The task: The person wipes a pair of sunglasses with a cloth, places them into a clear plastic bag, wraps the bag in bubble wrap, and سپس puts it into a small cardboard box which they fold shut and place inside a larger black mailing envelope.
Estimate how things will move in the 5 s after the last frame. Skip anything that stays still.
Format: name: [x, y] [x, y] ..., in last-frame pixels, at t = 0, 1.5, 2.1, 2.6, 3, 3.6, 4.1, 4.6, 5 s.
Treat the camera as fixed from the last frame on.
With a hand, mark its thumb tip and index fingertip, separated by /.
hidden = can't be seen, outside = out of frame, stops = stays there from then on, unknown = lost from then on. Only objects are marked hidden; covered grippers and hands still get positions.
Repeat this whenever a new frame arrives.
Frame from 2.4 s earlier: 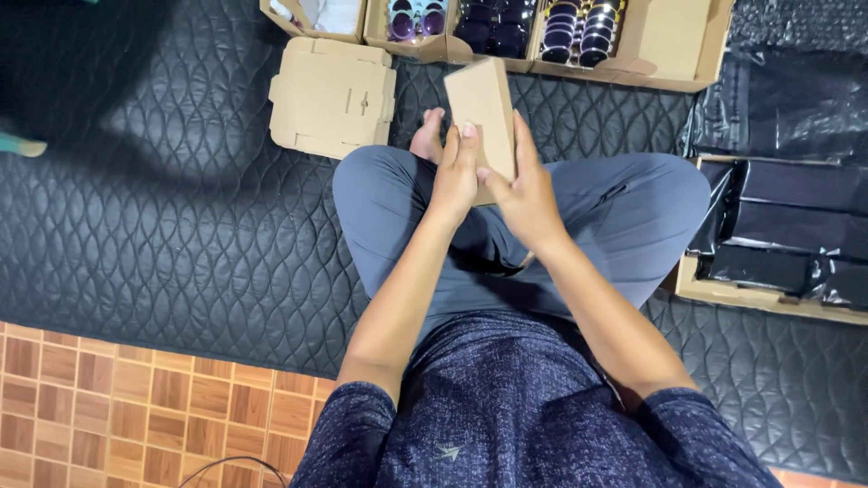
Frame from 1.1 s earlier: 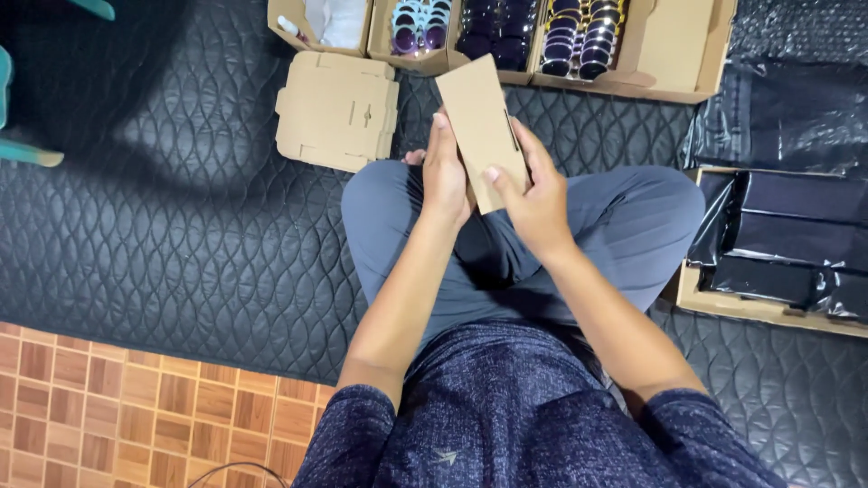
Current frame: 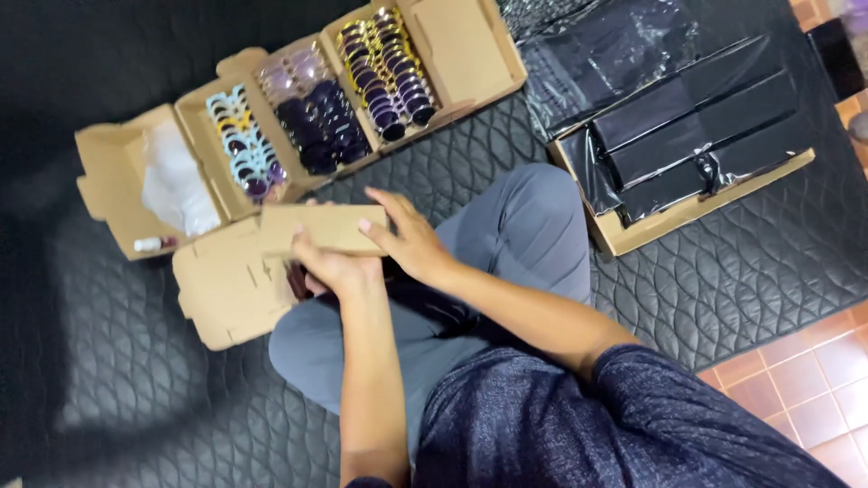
small brown cardboard box: [323, 230] [345, 212] [334, 240] [361, 263] [420, 257] [576, 262] [543, 262] [523, 272] [513, 264]
black plastic mailing envelope: [613, 57] [608, 50] [490, 103] [467, 244] [467, 231] [475, 228] [448, 242] [454, 233] [466, 217]
left hand: [300, 229]/[309, 204] [309, 219]/[306, 216] [294, 255]/[293, 232] [318, 278]/[322, 260] [375, 263]/[380, 249] [493, 270]/[491, 271] [490, 284]/[479, 276] [455, 264]/[456, 269] [463, 249]/[459, 253]
right hand: [365, 228]/[366, 190] [624, 52]/[623, 36] [521, 156]/[519, 138] [490, 220]/[493, 224] [507, 246]/[495, 229] [614, 283]/[628, 251] [572, 275]/[584, 242] [552, 286]/[566, 250] [534, 288]/[547, 243]

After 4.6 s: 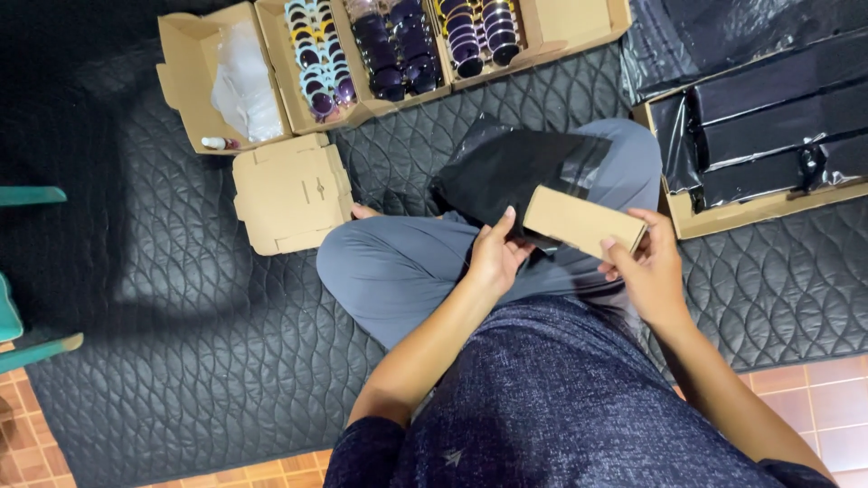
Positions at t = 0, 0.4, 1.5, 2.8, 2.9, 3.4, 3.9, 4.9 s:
black plastic mailing envelope: [518, 174] [536, 158] [545, 139] [591, 183] [593, 181] [585, 186] [578, 193] [580, 194]
left hand: [513, 205]/[509, 213] [525, 191]/[518, 196] [562, 214]/[548, 199] [509, 200]/[514, 194] [510, 201]/[514, 188] [510, 205]/[510, 199] [508, 209]/[506, 201] [510, 216]/[510, 201]
right hand: [611, 243]/[635, 210] [594, 239]/[620, 196] [561, 198]/[577, 173] [630, 188]/[626, 186] [629, 190]/[632, 191] [623, 201]/[645, 171] [623, 203]/[639, 174] [624, 218]/[642, 184]

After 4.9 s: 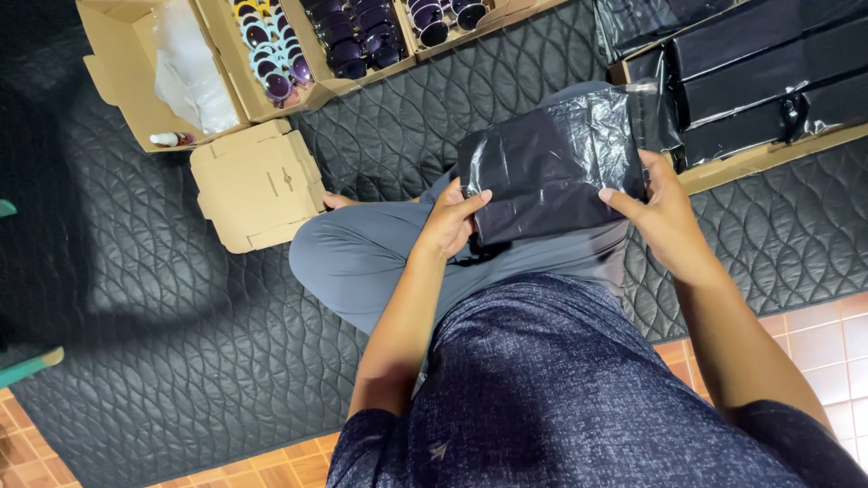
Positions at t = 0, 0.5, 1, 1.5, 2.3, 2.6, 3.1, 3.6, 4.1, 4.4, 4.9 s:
black plastic mailing envelope: [559, 165] [553, 169] [548, 166] [542, 167] [532, 125] [503, 123] [528, 123] [534, 140] [524, 171] [498, 177] [490, 194]
left hand: [488, 193]/[487, 178] [485, 187]/[483, 170] [463, 187]/[468, 173] [482, 186]/[475, 165] [431, 161]/[422, 156] [411, 173]/[398, 171] [428, 185]/[423, 184] [500, 228]/[461, 140] [498, 238]/[487, 197] [483, 241]/[477, 201] [487, 211]/[474, 182]
right hand: [605, 189]/[622, 151] [575, 239]/[569, 202] [577, 211]/[578, 182] [591, 186]/[588, 133] [595, 146]/[576, 152] [649, 75]/[623, 84] [519, 132]/[527, 110] [511, 171]/[519, 135] [551, 95]/[556, 82] [573, 162]/[533, 125] [532, 143]/[488, 121]

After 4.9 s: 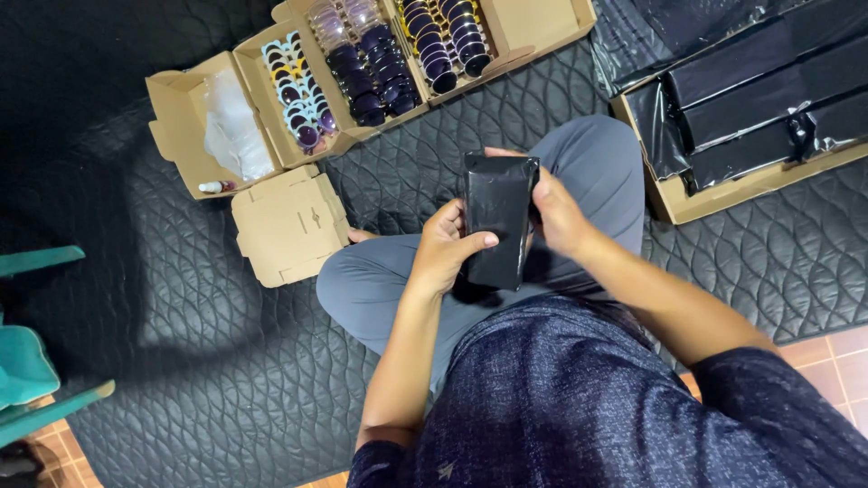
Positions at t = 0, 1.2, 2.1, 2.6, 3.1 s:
black plastic mailing envelope: [498, 221] [520, 254] [730, 187] [751, 155] [744, 157]
left hand: [498, 237]/[484, 211] [518, 276]/[497, 230] [682, 222]/[676, 169] [524, 198]/[521, 177] [631, 186]/[649, 164]
right hand: [532, 173]/[492, 156] [520, 250]/[519, 233] [736, 186]/[741, 180] [766, 145]/[779, 164] [760, 153]/[775, 168]

